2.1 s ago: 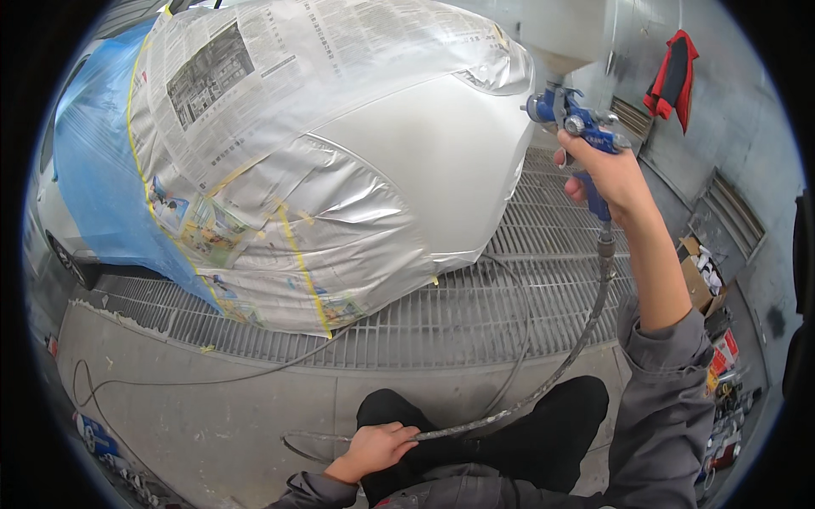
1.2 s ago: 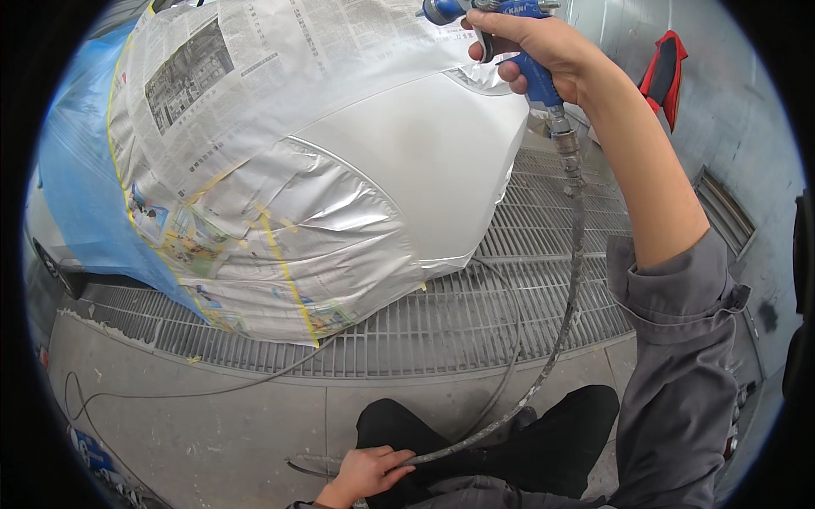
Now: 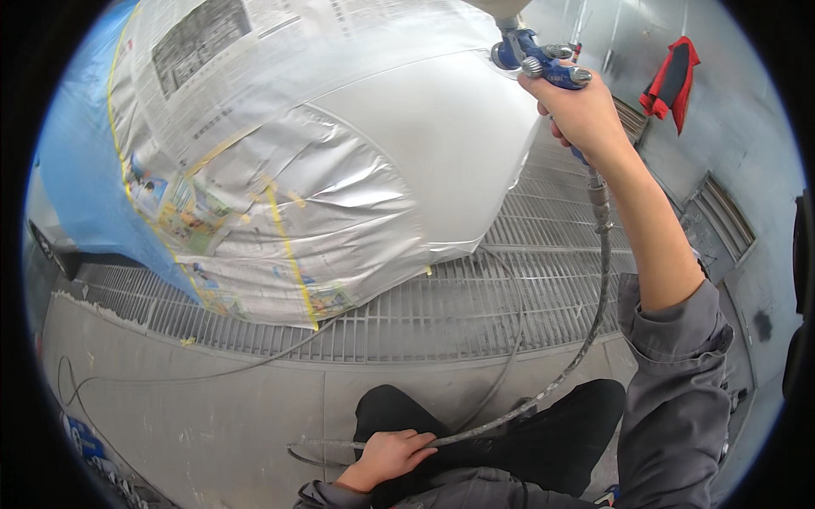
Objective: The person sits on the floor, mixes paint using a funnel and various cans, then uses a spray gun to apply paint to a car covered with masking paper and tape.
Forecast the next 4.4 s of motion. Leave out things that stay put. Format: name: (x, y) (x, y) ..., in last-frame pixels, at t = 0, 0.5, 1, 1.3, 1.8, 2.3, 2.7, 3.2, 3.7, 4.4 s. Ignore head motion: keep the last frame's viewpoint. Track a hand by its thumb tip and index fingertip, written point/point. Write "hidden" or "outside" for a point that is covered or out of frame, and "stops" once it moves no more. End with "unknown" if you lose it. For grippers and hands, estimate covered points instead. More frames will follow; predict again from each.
blue spray gun with white paint cup: (530, 56) (306, 109) (486, 128) (582, 141) (607, 163) (424, 180) (459, 194) (598, 192) (498, 229) (558, 222)
paint-speckled gray air hose: (560, 379) (497, 384) (510, 392) (535, 395) (536, 392) (479, 397) (485, 397) (515, 393) (488, 397) (515, 383)
left hand: (435, 451)/(433, 439) (415, 466)/(410, 456) (422, 464)/(417, 454) (439, 457)/(434, 446) (438, 449)/(432, 440) (420, 460)/(412, 450) (427, 456)/(421, 447) (438, 448)/(432, 438) (431, 452)/(424, 443) (448, 437)/(440, 430)
right hand: (519, 76)/(536, 92) (311, 151)/(326, 146) (473, 156)/(485, 175) (569, 158)/(577, 173) (591, 183)/(595, 200) (418, 218)/(428, 210) (448, 229)/(456, 232) (580, 210)/(581, 227) (482, 250)/(489, 250) (542, 243)/(547, 257)

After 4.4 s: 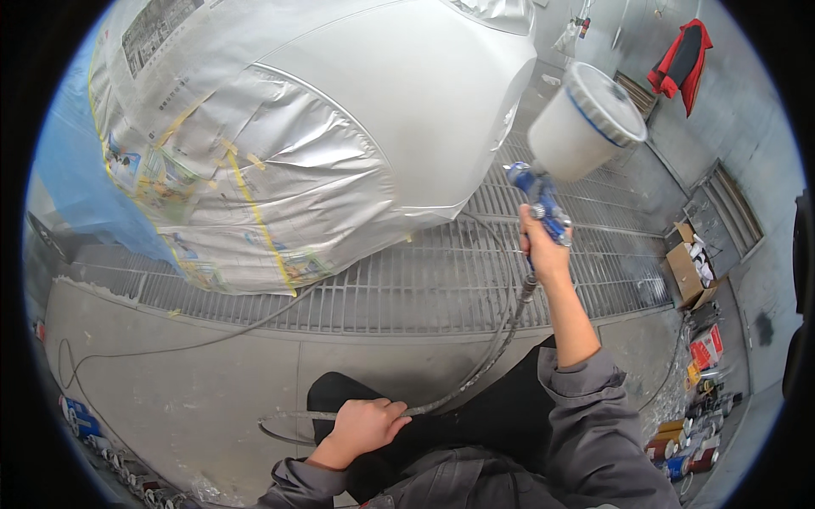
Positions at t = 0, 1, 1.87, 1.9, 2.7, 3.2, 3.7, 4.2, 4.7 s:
blue spray gun with white paint cup: (540, 185) (428, 209) (441, 225) (434, 227) (523, 221) (448, 236) (507, 226) (417, 245) (558, 203)
paint-speckled gray air hose: (486, 366) (472, 370) (458, 367) (456, 366) (479, 359) (459, 358) (472, 347) (442, 350) (483, 327)
left hand: (408, 420)/(401, 411) (419, 397)/(408, 389) (430, 390)/(416, 388) (430, 389)/(416, 388) (444, 382)/(430, 379) (442, 383)/(427, 382) (449, 377)/(433, 378) (438, 378)/(424, 380) (448, 370)/(433, 370)
right hand: (520, 207)/(526, 224) (425, 236)/(432, 233) (432, 246)/(439, 242) (424, 248)/(431, 243) (510, 241)/(511, 247) (435, 257)/(439, 257) (492, 242)/(493, 247) (409, 261)/(414, 259) (544, 213)/(541, 218)

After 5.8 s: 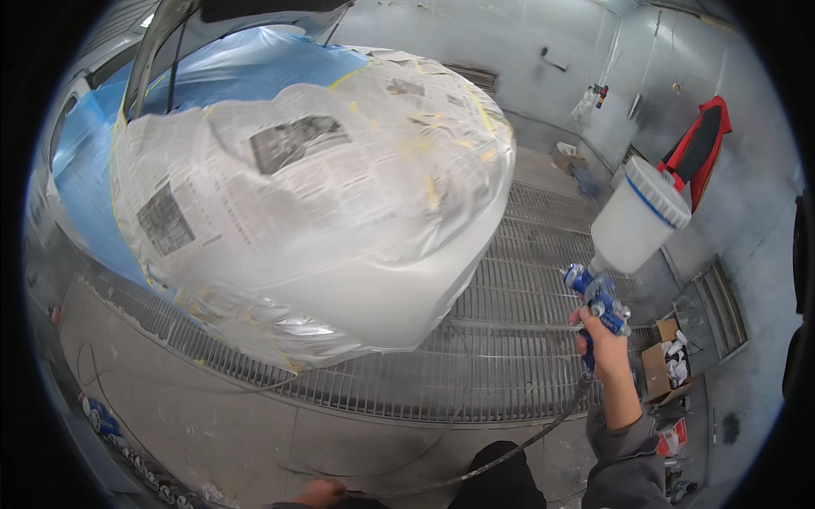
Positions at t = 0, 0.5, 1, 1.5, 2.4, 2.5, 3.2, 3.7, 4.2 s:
blue spray gun with white paint cup: (596, 282) (571, 149) (547, 125) (552, 127) (486, 249) (468, 278) (557, 182) (563, 181) (542, 225)
paint-speckled gray air hose: (509, 454) (582, 365) (603, 323) (586, 329) (565, 403) (562, 406) (581, 331) (577, 319) (570, 347)
left hand: (346, 492)/(343, 486) (509, 492)/(501, 487) (594, 430)/(584, 435) (596, 414)/(586, 418) (581, 476)/(573, 476) (582, 476)/(575, 476) (590, 410)/(580, 406) (559, 395)/(551, 394) (546, 415)/(539, 412)
right hand: (582, 312)/(579, 303) (575, 167)/(577, 175) (553, 139)/(555, 143) (562, 146)/(559, 140) (505, 278)/(499, 273) (496, 302)/(487, 297) (557, 200)/(562, 208) (559, 191)/(562, 196) (540, 239)/(541, 239)

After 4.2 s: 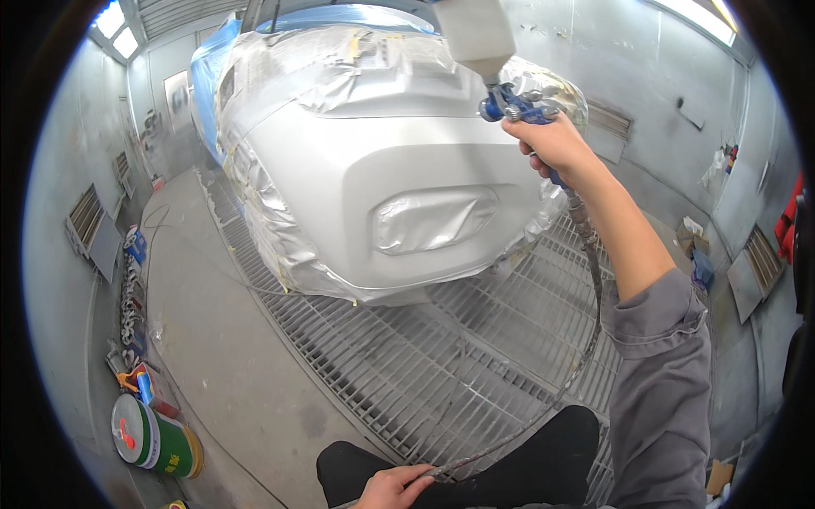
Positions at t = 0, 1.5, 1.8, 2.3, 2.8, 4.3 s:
blue spray gun with white paint cup: (506, 102) (613, 161) (561, 177) (376, 237) (527, 207) (416, 294)
paint-speckled gray air hose: (555, 402) (568, 368) (532, 386) (468, 419) (490, 403) (459, 409)
left hand: (433, 480)/(431, 470) (477, 458)/(467, 451) (448, 460)/(441, 451) (397, 465)/(396, 456) (412, 449)/(407, 440) (422, 451)/(412, 446)
right hand: (502, 123)/(518, 137) (602, 173)/(605, 186) (554, 199)/(555, 204) (391, 265)/(397, 260) (513, 225)/(518, 242) (416, 305)/(417, 295)

